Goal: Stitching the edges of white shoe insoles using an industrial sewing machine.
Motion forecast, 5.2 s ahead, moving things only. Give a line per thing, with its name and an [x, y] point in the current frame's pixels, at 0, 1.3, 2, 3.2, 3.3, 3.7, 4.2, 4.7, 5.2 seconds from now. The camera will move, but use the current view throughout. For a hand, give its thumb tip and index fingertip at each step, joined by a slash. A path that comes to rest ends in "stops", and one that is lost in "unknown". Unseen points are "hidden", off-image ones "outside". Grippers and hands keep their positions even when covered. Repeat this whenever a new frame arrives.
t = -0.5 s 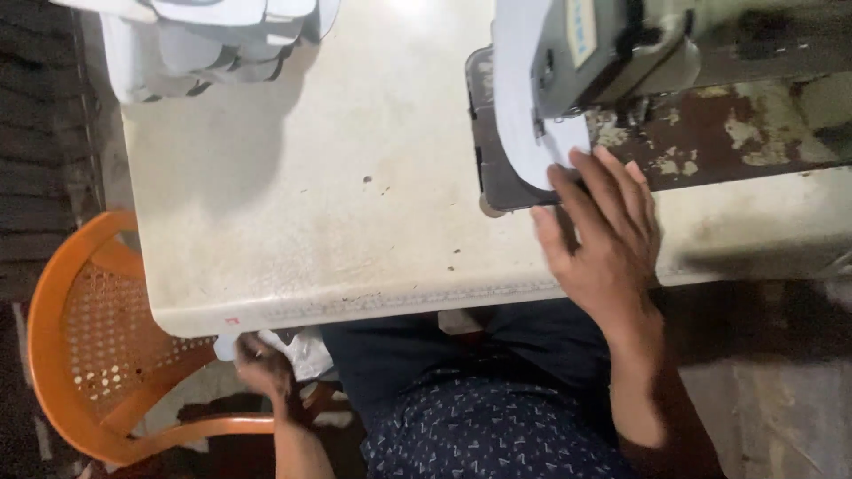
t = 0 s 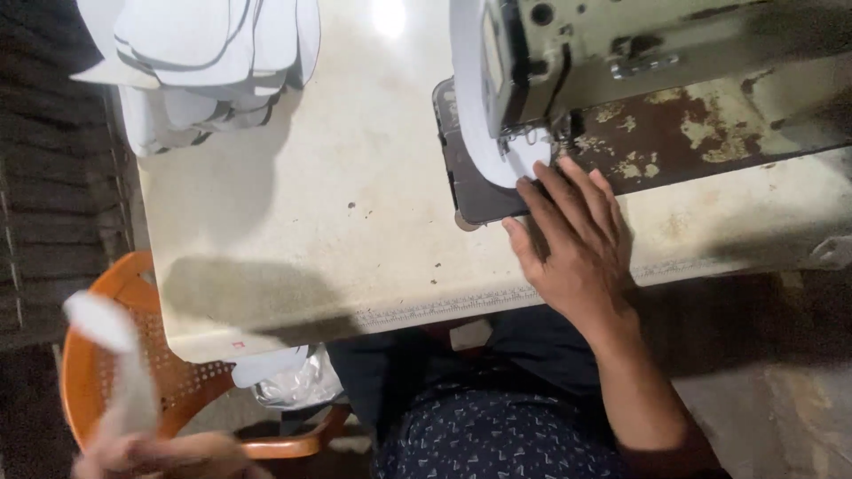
white shoe insole: [477, 93] outside outside outside outside outside outside outside outside
white shoe insole: hidden [510, 259] [519, 242] [522, 238] [520, 237] [520, 225] [524, 200] [512, 173] [503, 161]
right hand: [507, 218]/[519, 183] [538, 255]/[528, 234] [525, 260]/[533, 223] [528, 267]/[523, 231] [532, 269]/[523, 233] [534, 255]/[529, 223] [513, 277]/[532, 229] [515, 234]/[542, 205] [519, 227]/[533, 196]

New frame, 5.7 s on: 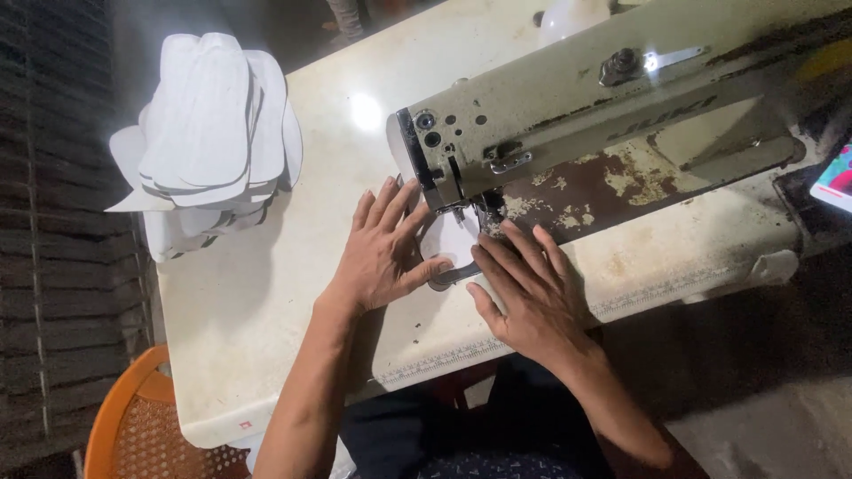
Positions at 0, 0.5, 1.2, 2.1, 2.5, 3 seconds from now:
white shoe insole: [442, 226] [440, 222] [438, 220] [425, 241] [454, 278] [456, 267]
left hand: [450, 269]/[435, 200] [452, 260]/[439, 185] [448, 251]/[436, 181] [454, 302]/[422, 249] [482, 336]/[461, 292] [492, 343]/[454, 274]
right hand: [470, 285]/[472, 252] [464, 293]/[472, 247] [460, 291]/[472, 241] [464, 283]/[470, 242] [484, 274]/[480, 240] [489, 275]/[480, 242]

